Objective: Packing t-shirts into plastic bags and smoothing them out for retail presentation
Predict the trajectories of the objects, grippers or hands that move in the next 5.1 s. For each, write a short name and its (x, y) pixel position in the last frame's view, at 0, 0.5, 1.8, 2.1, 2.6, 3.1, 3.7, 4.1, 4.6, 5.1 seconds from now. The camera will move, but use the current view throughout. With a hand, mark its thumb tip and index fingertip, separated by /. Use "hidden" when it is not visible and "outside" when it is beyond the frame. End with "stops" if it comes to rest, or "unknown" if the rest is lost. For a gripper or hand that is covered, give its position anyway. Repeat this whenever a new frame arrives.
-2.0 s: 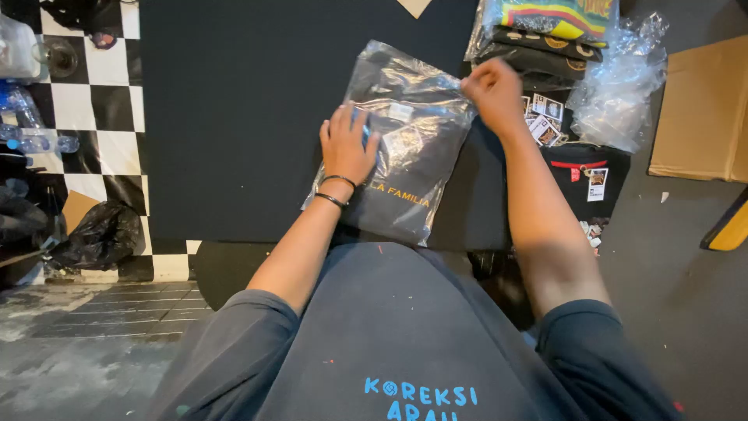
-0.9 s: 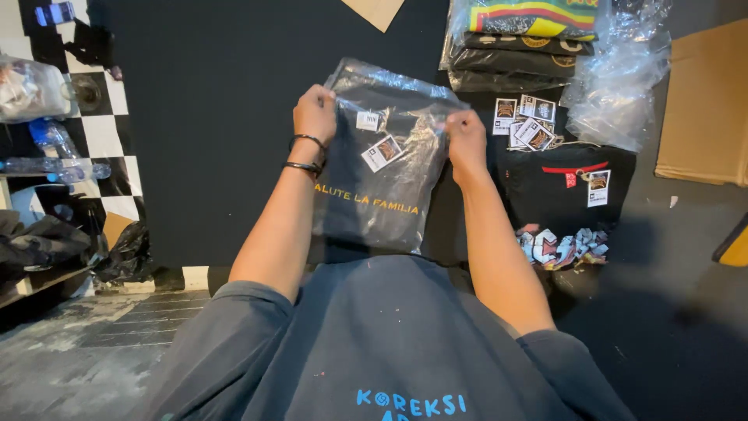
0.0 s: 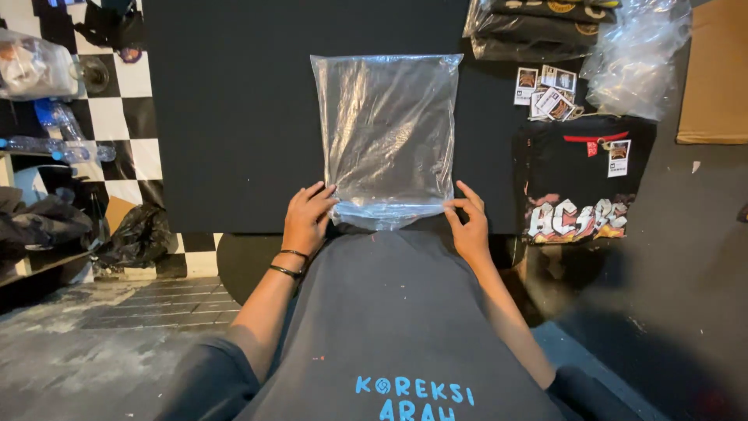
left hand: (330, 210)/(337, 201) (379, 106)/(361, 70) (440, 60)/(437, 51) (445, 55)/(442, 52) (446, 142)/(450, 104) (436, 159)/(437, 121) (328, 224)/(340, 206) (331, 225)/(336, 220) (324, 186)/(327, 188) (325, 182)/(326, 185)
right hand: (447, 210)/(447, 206) (429, 116)/(444, 86) (441, 123)/(449, 126) (464, 146)/(465, 148) (453, 169)/(457, 167) (452, 213)/(450, 216) (455, 210)/(446, 204) (447, 217)/(449, 214) (458, 185)/(456, 187) (449, 182)/(449, 192)

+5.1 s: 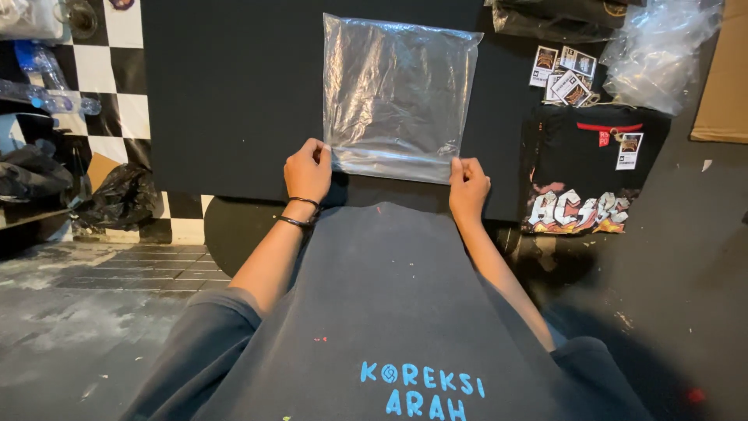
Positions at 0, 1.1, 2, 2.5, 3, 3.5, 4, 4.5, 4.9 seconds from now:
left hand: (326, 150)/(326, 154) (394, 145)/(388, 114) (407, 173)/(410, 135) (387, 144)/(379, 133) (348, 159)/(337, 155) (344, 149)/(338, 147) (334, 154)/(330, 129) (396, 152)/(388, 142) (391, 157)/(373, 157)
right hand: (455, 161)/(454, 173) (457, 159)/(455, 168) (452, 154)/(452, 161) (454, 152)/(455, 158) (453, 152)/(453, 158) (453, 151)/(450, 158) (452, 153)/(470, 146) (408, 141)/(417, 122) (405, 147)/(418, 155)

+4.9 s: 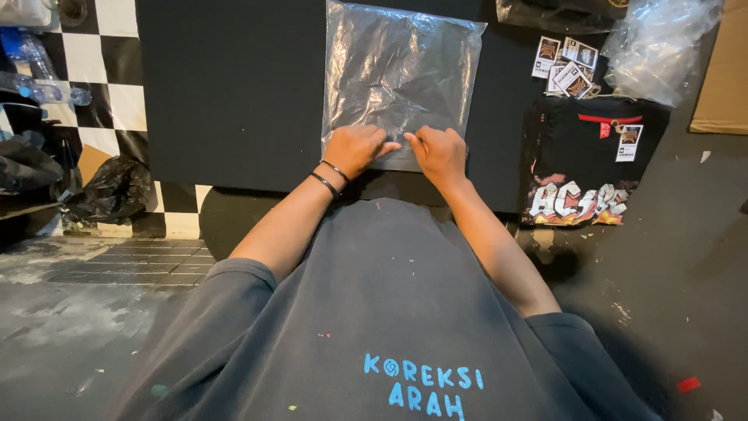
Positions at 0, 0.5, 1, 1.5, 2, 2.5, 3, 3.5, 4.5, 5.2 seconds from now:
left hand: (395, 144)/(375, 145) (386, 136)/(379, 104) (377, 130)/(354, 77) (440, 153)/(448, 115) (381, 116)/(377, 76) (389, 119)/(378, 74) (387, 114)/(382, 70) (403, 90)/(396, 49) stops
right hand: (408, 135)/(420, 144) (414, 127)/(432, 106) (427, 121)/(446, 91) (422, 123)/(442, 90) (426, 121)/(446, 91) (395, 113)/(416, 75) (392, 109)/(410, 69) (402, 96)/(425, 57) (408, 101)/(428, 60) (403, 60)/(414, 15)

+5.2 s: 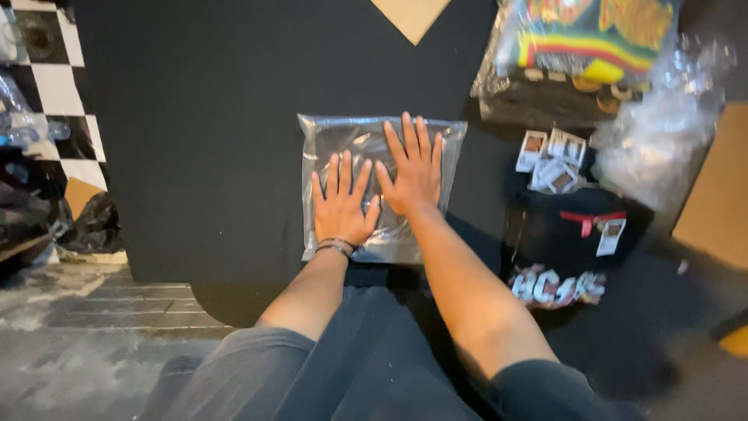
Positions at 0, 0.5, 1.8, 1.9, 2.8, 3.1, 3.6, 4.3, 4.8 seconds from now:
right hand: (376, 164)/(386, 124) (380, 166)/(386, 125) (403, 141)/(398, 102) (404, 143)/(399, 102) (388, 200)/(398, 164) stops

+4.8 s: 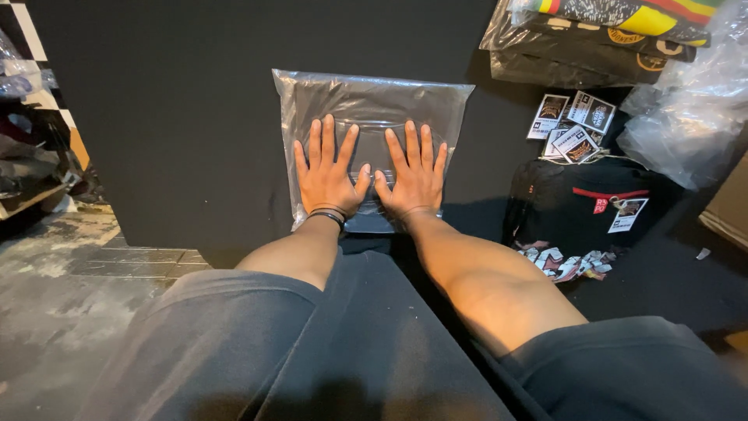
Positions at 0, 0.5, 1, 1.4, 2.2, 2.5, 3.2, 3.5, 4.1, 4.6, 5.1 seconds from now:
black Salute La Familia t-shirt in clear plastic bag: (370, 152) (372, 153) (370, 147) (370, 146) (372, 142) (372, 141) (373, 148) (373, 153) (372, 164) (367, 165) (364, 168)
left hand: (366, 164)/(356, 126) (368, 168)/(355, 125) (368, 160)/(358, 121) (367, 160)/(359, 118) (368, 158)/(359, 117) (368, 159)/(359, 118) (370, 159)/(361, 120) (370, 162)/(360, 125) (368, 171)/(358, 137) (301, 183)/(296, 174) (312, 228)/(321, 217)
right hand: (378, 171)/(387, 131) (395, 137)/(425, 87) (397, 130)/(428, 77) (397, 124)/(427, 74) (396, 122)/(427, 71) (397, 121)/(427, 69) (401, 126)/(431, 73) (400, 128)/(429, 79) (412, 250)/(413, 241) (418, 239)/(410, 229) (419, 246)/(411, 241)

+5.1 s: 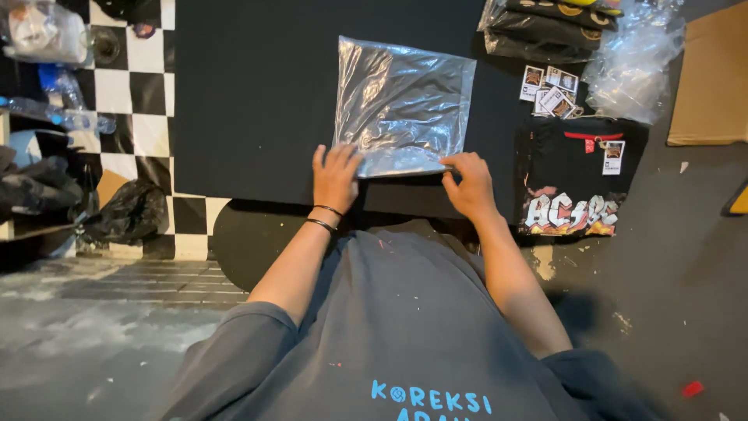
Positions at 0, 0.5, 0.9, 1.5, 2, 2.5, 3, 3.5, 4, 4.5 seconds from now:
black Salute La Familia t-shirt in clear plastic bag: (401, 111) (457, 96) (521, 72) outside outside outside stops
folded black AC/DC t-shirt: (580, 178) (580, 178) (580, 178) (580, 178) (580, 178) (580, 178) (580, 178) (583, 172) (598, 167) (568, 175)
left hand: (353, 174)/(363, 157) (387, 100)/(383, 90) (468, 34)/(461, 37) outside outside (494, 118)/(486, 105) (464, 188)/(478, 158) (553, 221)/(562, 199) (560, 210)/(556, 205) (523, 174)/(498, 161)
right hand: (447, 174)/(442, 164) (528, 113)/(557, 97) (559, 91)/(570, 83) outside outside (555, 141)/(589, 121) (507, 207)/(527, 193) (587, 219)/(583, 224) (627, 210)/(610, 214) (597, 192)/(601, 199)

